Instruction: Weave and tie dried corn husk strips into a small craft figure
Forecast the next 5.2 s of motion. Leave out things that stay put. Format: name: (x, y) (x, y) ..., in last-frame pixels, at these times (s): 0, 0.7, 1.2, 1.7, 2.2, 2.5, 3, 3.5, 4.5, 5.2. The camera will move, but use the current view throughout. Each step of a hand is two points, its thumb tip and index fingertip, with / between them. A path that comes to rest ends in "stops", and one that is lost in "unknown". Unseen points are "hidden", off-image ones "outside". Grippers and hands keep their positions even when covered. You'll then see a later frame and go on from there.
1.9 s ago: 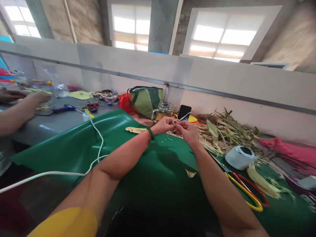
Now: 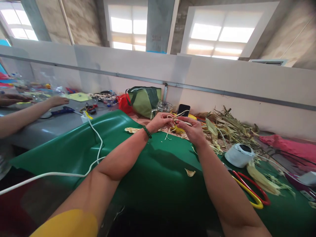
knotted corn husk strips: (174, 120) (175, 121) (177, 122) (176, 121) (177, 121) (175, 123) (176, 126) (177, 125) (178, 126) (182, 129)
left hand: (176, 120)/(176, 119) (177, 121)/(176, 120) (176, 125)/(178, 125) (177, 121)/(177, 124) (181, 123)/(177, 126) (178, 126)/(174, 131) (172, 129)/(172, 133) (173, 129)/(179, 114) (176, 130)/(183, 113) (180, 136)/(178, 141)
right hand: (178, 123)/(177, 119) (177, 124)/(174, 123) (176, 125)/(178, 128) (174, 123)/(175, 126) (179, 121)/(178, 122) (175, 124)/(175, 127) (177, 128)/(175, 130) (176, 127)/(175, 126) (177, 126)/(176, 129) (183, 119)/(182, 123)

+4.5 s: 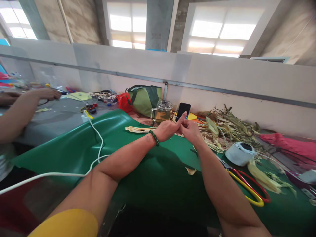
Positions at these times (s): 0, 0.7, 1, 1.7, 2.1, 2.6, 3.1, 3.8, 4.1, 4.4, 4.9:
knotted corn husk strips: (179, 125) (182, 127) (181, 127) (182, 127) (180, 123) (175, 121) (173, 121) (179, 125) (179, 121) (177, 124) (173, 120)
left hand: (176, 128)/(183, 111) (180, 135)/(179, 139) (188, 136)/(181, 138) (186, 131)/(182, 134) (184, 128)/(180, 131) (180, 120)/(177, 122) (177, 115)/(176, 120) (185, 130)/(179, 133) (182, 121)/(179, 125) (182, 128)/(177, 129) (176, 113)/(174, 120)
right hand: (177, 125)/(176, 127) (183, 118)/(183, 121) (181, 117)/(181, 121) (196, 110)/(191, 117) (182, 118)/(185, 125) (173, 125)/(176, 132) (184, 118)/(184, 119) (180, 120)/(181, 124) (180, 120)/(181, 123) (178, 123)/(180, 120) (186, 113)/(183, 126)

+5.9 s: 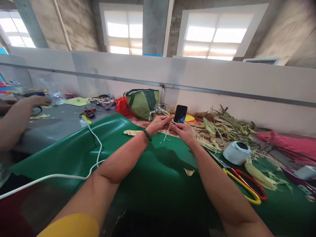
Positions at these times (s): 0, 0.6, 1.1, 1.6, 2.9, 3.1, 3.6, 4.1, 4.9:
knotted corn husk strips: (171, 121) (174, 121) (176, 122) (173, 122) (170, 123) (170, 125) (170, 124) (174, 131) (173, 133)
left hand: (175, 117)/(170, 123) (176, 121)/(175, 122) (178, 122)/(179, 124) (177, 125)/(176, 124) (174, 121)/(171, 125) (172, 121)/(171, 126) (173, 125)/(169, 129) (177, 133)/(176, 137) (176, 134)/(175, 138)
right hand: (169, 125)/(171, 130) (171, 124)/(172, 128) (172, 125)/(173, 131) (171, 128)/(173, 136) (172, 126)/(175, 134) (172, 127)/(175, 135) (173, 127)/(174, 135) (177, 120)/(178, 130) (174, 130)/(176, 136)

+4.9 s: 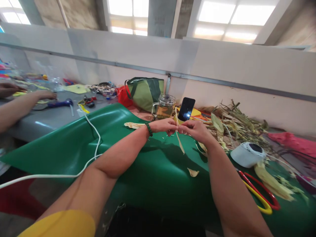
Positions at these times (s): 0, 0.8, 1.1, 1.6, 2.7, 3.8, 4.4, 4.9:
knotted corn husk strips: (177, 129) (182, 118) (185, 120) (186, 122) (188, 125) (186, 131) (182, 117) (178, 120)
left hand: (181, 131)/(179, 134) (184, 124)/(189, 121) (187, 123)/(191, 120) (192, 126)/(187, 128) (189, 128)/(188, 133) (191, 136)/(186, 140) (186, 118)/(184, 118) (186, 117)/(182, 119)
right hand: (179, 126)/(181, 132) (185, 120)/(185, 122) (186, 119)/(185, 121) (188, 119)/(189, 128) (189, 119)/(196, 128) (185, 122)/(187, 129) (178, 123)/(183, 134) (173, 128)/(177, 138)

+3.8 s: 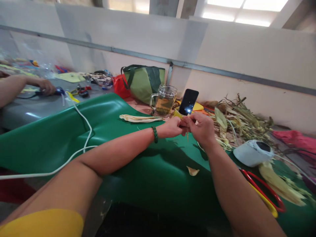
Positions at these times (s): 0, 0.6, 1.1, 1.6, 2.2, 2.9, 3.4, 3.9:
knotted corn husk strips: (187, 125) (182, 110) (178, 113) (180, 114) (186, 113) (182, 113) (188, 118) (190, 113)
left hand: (191, 132)/(186, 136) (187, 111)/(185, 111) (187, 109)/(183, 112) (188, 114)/(184, 116) (191, 116)/(185, 120) (186, 115)/(181, 118) (193, 125)/(184, 128) (188, 119)/(187, 114)
right hand: (186, 115)/(188, 124) (178, 117)/(182, 129) (172, 122)/(176, 133) (171, 122)/(175, 133) (187, 118)/(187, 126) (184, 120)/(190, 130) (191, 113)/(194, 124) (195, 111)/(191, 115)

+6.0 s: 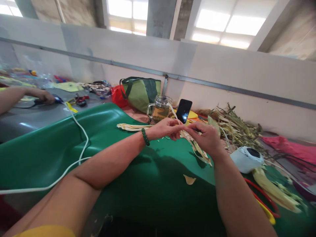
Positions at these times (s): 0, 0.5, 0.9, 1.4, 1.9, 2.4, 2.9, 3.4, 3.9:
knotted corn husk strips: (181, 127) (181, 129) (182, 129) (179, 133) (180, 135) (177, 135) (177, 139) (180, 130) (176, 133)
left hand: (188, 126)/(184, 131) (185, 124)/(182, 129) (187, 129)/(182, 131) (183, 128)/(180, 135) (186, 135)/(180, 138) (183, 140)/(176, 144) (180, 146)/(173, 148) (176, 128)/(179, 128) (178, 139)/(174, 140)
right hand: (185, 127)/(186, 131) (185, 130)/(187, 135) (184, 130)/(186, 135) (183, 132)/(183, 136) (182, 131)/(182, 135) (180, 135)/(182, 140) (179, 143)/(184, 150) (185, 132)/(187, 138) (184, 132)/(185, 130)

